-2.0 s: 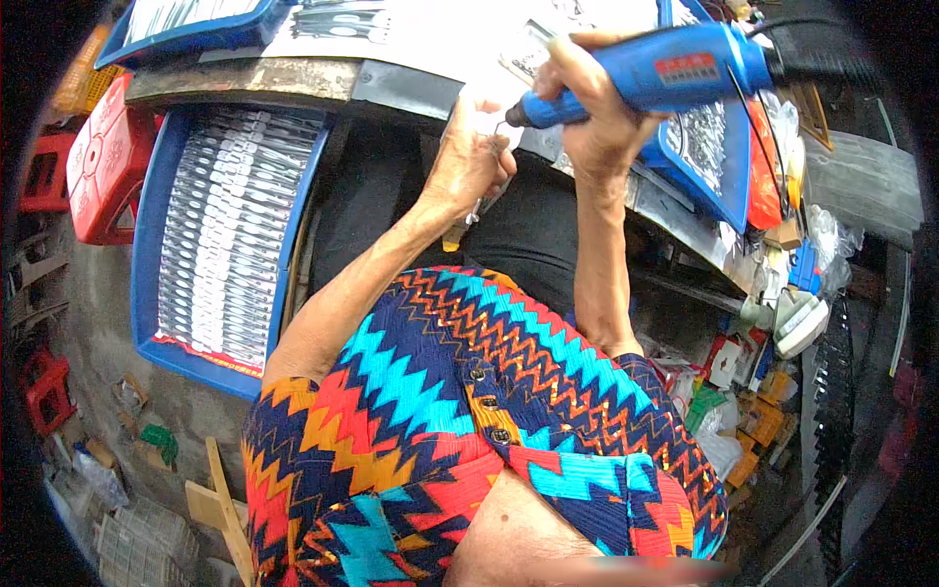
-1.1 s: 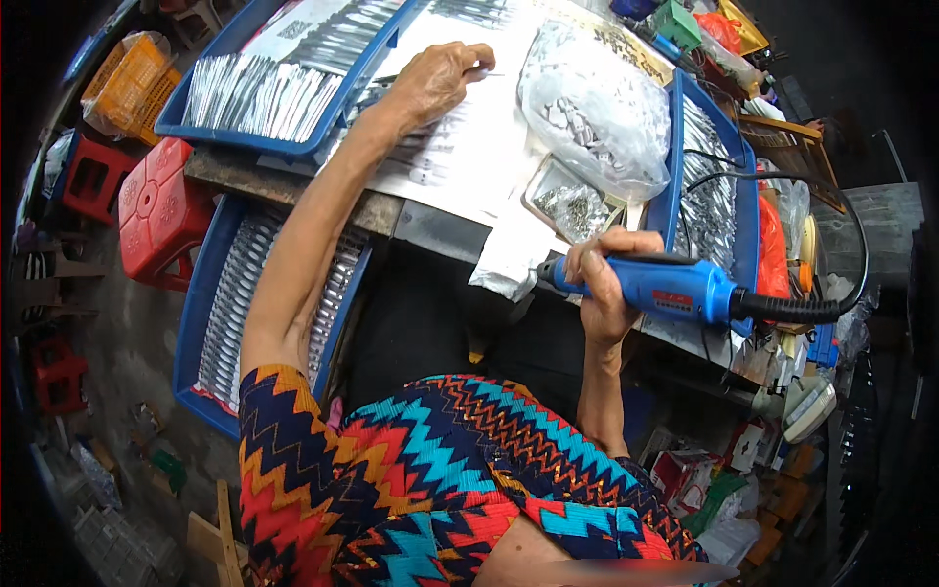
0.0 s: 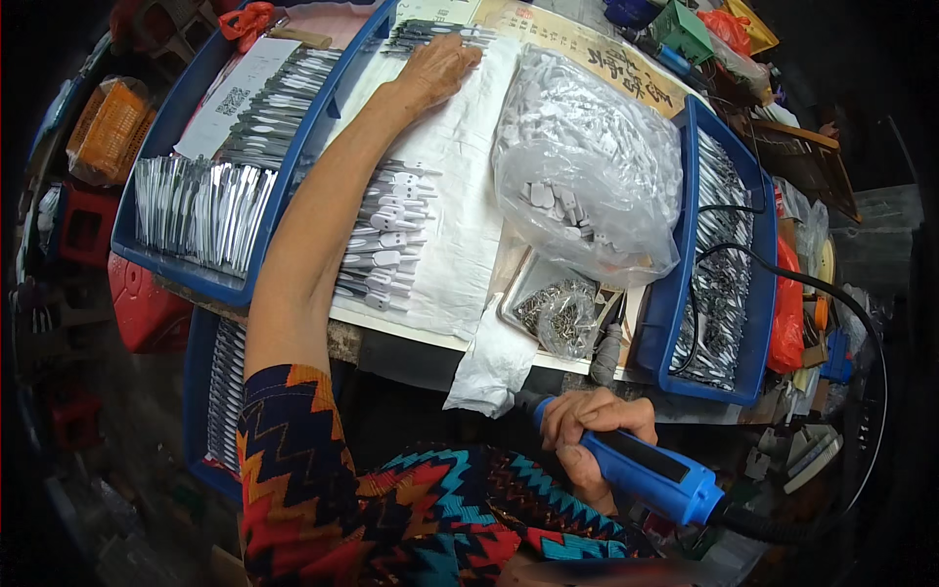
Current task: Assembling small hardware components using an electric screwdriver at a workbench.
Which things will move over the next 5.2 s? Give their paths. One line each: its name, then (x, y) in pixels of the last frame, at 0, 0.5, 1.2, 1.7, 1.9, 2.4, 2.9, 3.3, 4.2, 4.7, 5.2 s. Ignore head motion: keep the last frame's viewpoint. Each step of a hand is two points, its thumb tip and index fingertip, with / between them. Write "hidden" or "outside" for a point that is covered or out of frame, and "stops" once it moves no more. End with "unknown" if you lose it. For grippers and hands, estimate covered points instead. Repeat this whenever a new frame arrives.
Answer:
blue electric screwdriver: (634, 465) (634, 470) (649, 441) (644, 429) (648, 430) (653, 442) (646, 444) (652, 424) (642, 420) (648, 436) (659, 402)
metal hinge part with white plastic cap: hidden hidden (451, 295) (497, 382) (501, 372) (504, 368) stops
left hand: (458, 70)/(473, 62) (461, 63)/(477, 55) (468, 305)/(469, 278) (510, 398)/(507, 365) (510, 379)/(507, 356) (514, 377)/(507, 352) stops
right hand: (551, 450)/(597, 420) (551, 453)/(598, 425) (589, 395)/(616, 377) (578, 391)/(604, 373) (581, 391)/(607, 375) (594, 405)/(607, 384) (597, 410)/(602, 389) (609, 392)/(614, 370) (587, 386)/(590, 370) (604, 402)/(606, 385) (612, 375)/(603, 356)

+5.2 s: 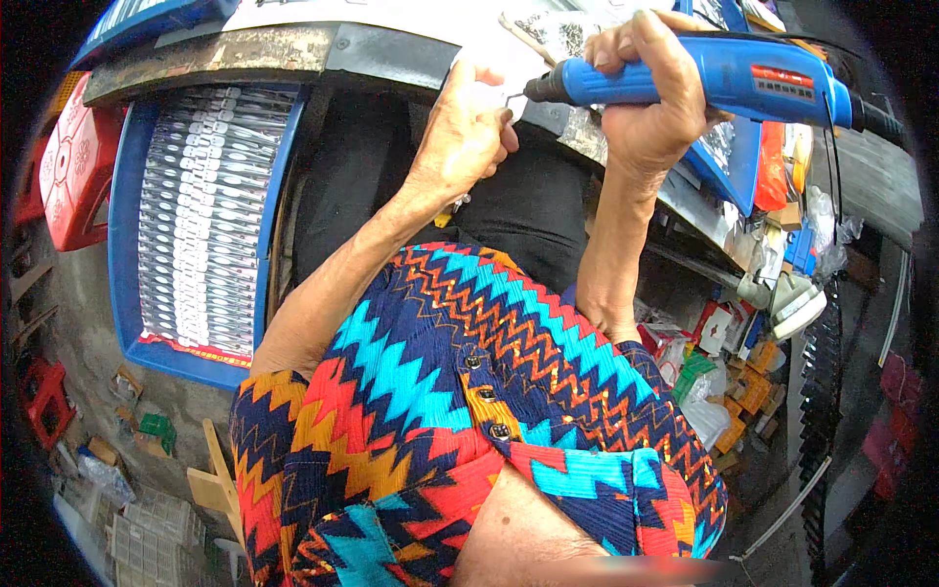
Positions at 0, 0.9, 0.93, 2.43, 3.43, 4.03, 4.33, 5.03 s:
blue electric screwdriver: (719, 76) (709, 70) (711, 72) (683, 39) (691, 90) (690, 136) (693, 151) (716, 173)
metal hinge part with white plastic cap: (496, 100) (496, 99) (496, 98) (493, 97) (498, 96) outside outside hidden
left hand: (507, 110)/(497, 81) (505, 107)/(497, 74) (505, 106)/(498, 74) (508, 104)/(498, 73) (507, 89)/(494, 73) outside outside outside
right hand: (661, 34)/(643, 25) (609, 30)/(617, 17) (614, 27)/(622, 16) (565, 10)/(558, 29) (596, 46)/(618, 35) (606, 79)/(635, 68) (600, 89)/(640, 86) (596, 132)/(657, 94)

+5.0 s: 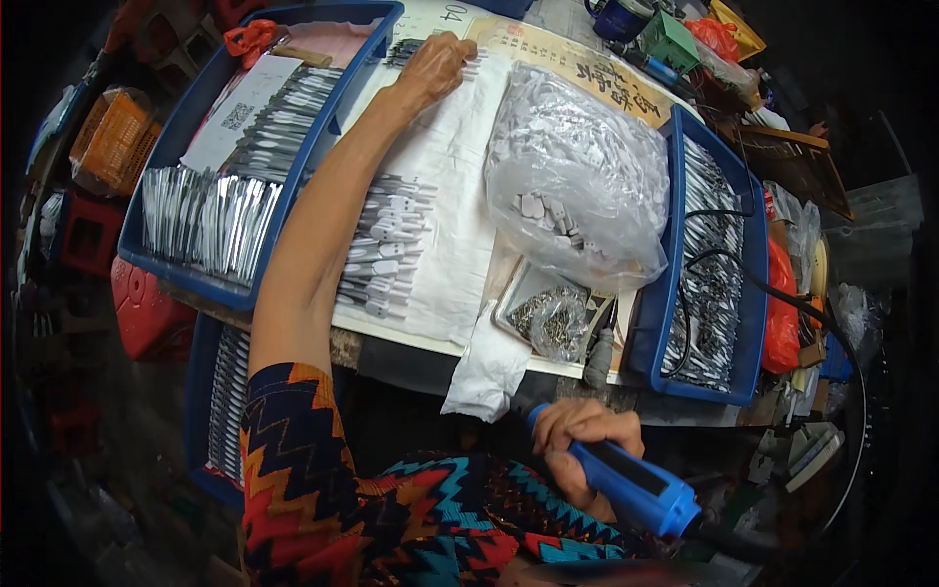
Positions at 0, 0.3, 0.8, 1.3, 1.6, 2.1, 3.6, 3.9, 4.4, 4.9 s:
blue electric screwdriver: (624, 480) (617, 481) (613, 489) (631, 446) (632, 426) (635, 422) (636, 421) (627, 407) (636, 408) (633, 423)
metal hinge part with white plastic cap: hidden hidden hidden hidden (473, 392) (500, 374) stops
left hand: (452, 64)/(470, 55) (462, 63)/(478, 49) (440, 40)/(457, 29) (414, 231)/(428, 209) (476, 408)/(475, 379) (507, 386)/(507, 357) (510, 383)/(503, 360) (508, 383)/(502, 356) (509, 380)/(502, 348) (505, 375)/(503, 355)
right hand: (541, 454)/(585, 429) (543, 462)/(583, 431) (530, 463)/(572, 439) (563, 395)/(590, 392) (570, 386)/(590, 373) (565, 382)/(585, 369) (576, 387)/(574, 374) (557, 382)/(557, 373) (566, 381)/(573, 364) (575, 395)/(582, 369)

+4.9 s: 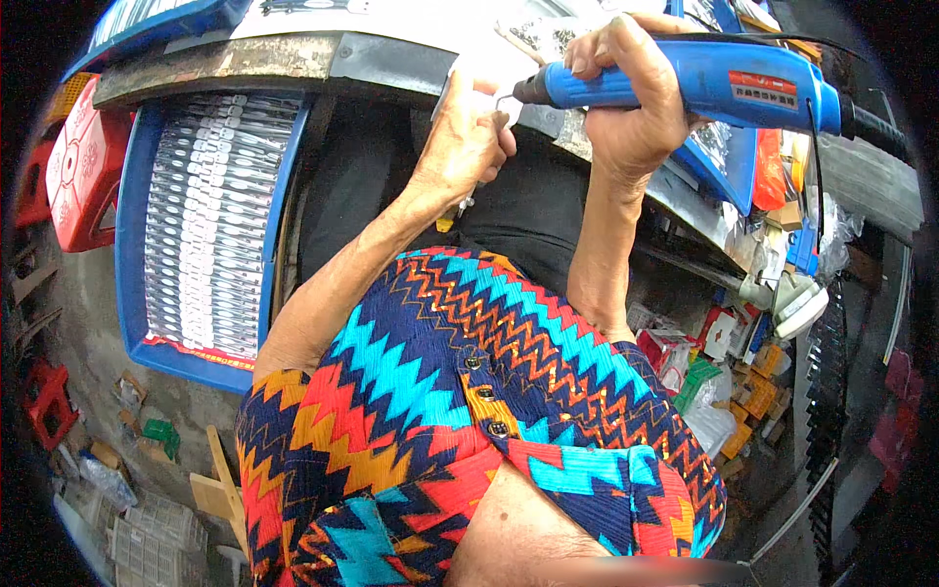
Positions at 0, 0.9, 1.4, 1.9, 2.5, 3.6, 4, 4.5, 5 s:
blue electric screwdriver: (704, 81) (681, 48) (679, 43) (688, 93) (679, 133) (710, 148) (710, 138) (689, 142) (690, 108)
metal hinge part with white plastic cap: (491, 109) (491, 109) (489, 108) (489, 107) outside hidden hidden hidden hidden
left hand: (500, 106)/(494, 93) (507, 113)/(498, 95) (504, 114)/(493, 89) (504, 105)/(496, 88) outside outside unknown
right hand: (630, 35)/(632, 13) (588, 18)/(593, 14) (573, 21)/(580, 8) (606, 47)/(624, 29) (600, 86)/(630, 71) (603, 124)/(648, 84) (599, 120)/(645, 76) (591, 77)/(632, 73) (610, 57)/(633, 49)

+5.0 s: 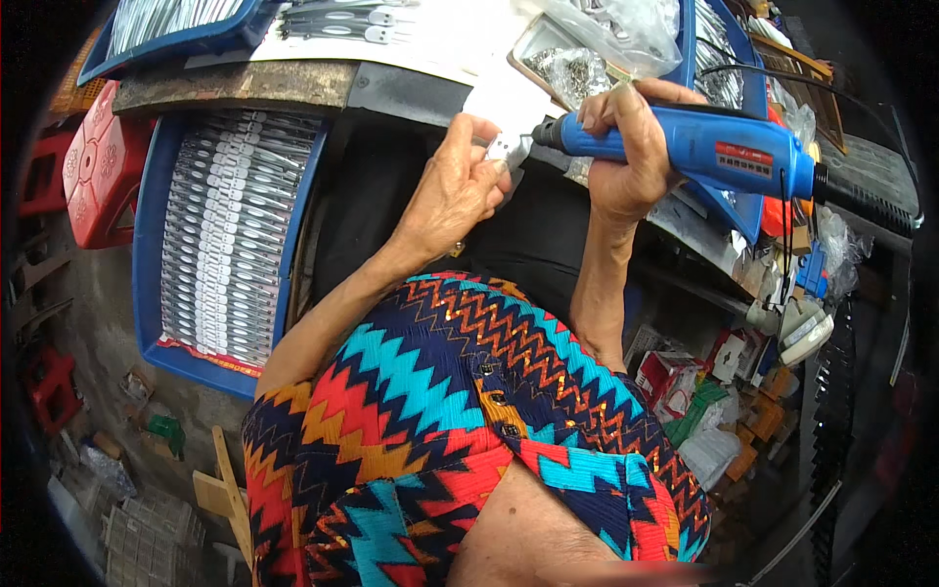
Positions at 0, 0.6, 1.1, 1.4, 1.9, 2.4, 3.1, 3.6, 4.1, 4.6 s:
blue electric screwdriver: (695, 145) (695, 143) (712, 142) (709, 140) (718, 113) (705, 123) (700, 111) (709, 118) (705, 116) (697, 106)
left hand: (506, 157)/(499, 136) (511, 145)/(508, 126) (513, 147)/(508, 126) (523, 145)/(506, 121) (516, 153)/(511, 124) (518, 150)/(514, 123) stops
right hand: (620, 95)/(643, 86) (621, 89)/(635, 79) (648, 92)/(654, 77) (644, 92)/(650, 73) (657, 61)/(664, 52) (642, 78)/(640, 53) (613, 72)/(620, 59) (630, 69)/(630, 60) (637, 69)/(650, 51) (628, 61)/(639, 45)

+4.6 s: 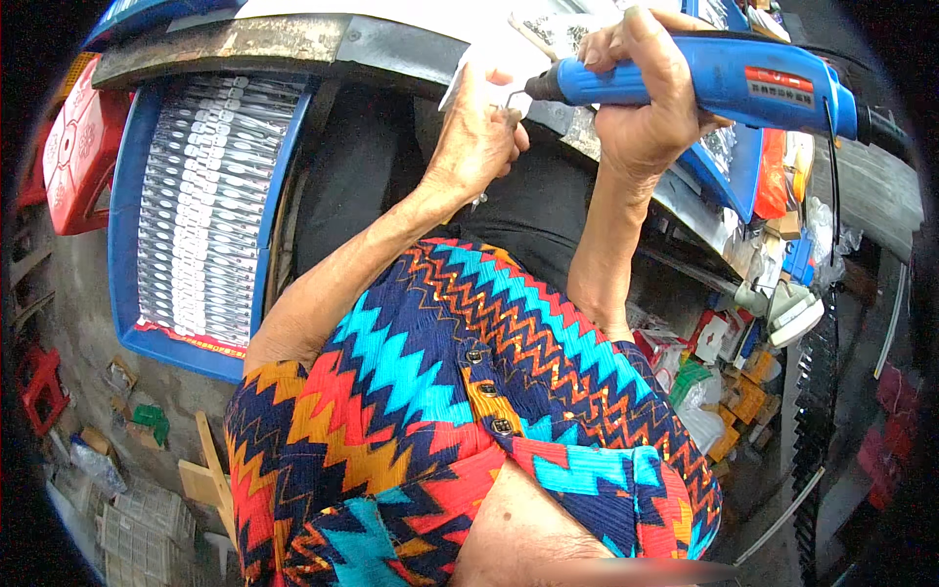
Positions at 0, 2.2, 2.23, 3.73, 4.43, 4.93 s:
blue electric screwdriver: (719, 78) (707, 137) (709, 136) (709, 143) (729, 126) (731, 116)
metal hinge part with white plastic cap: (502, 98) outside outside hidden hidden hidden
metal hinge part with white plastic cap: hidden hidden hidden outside (509, 104) (503, 100)
left hand: (513, 109)/(505, 83) outside outside unknown
right hand: (650, 25)/(661, 12) (625, 81)/(654, 73) (622, 83)/(654, 75) (632, 75)/(661, 67) (668, 63)/(678, 51) (666, 54)/(674, 38)

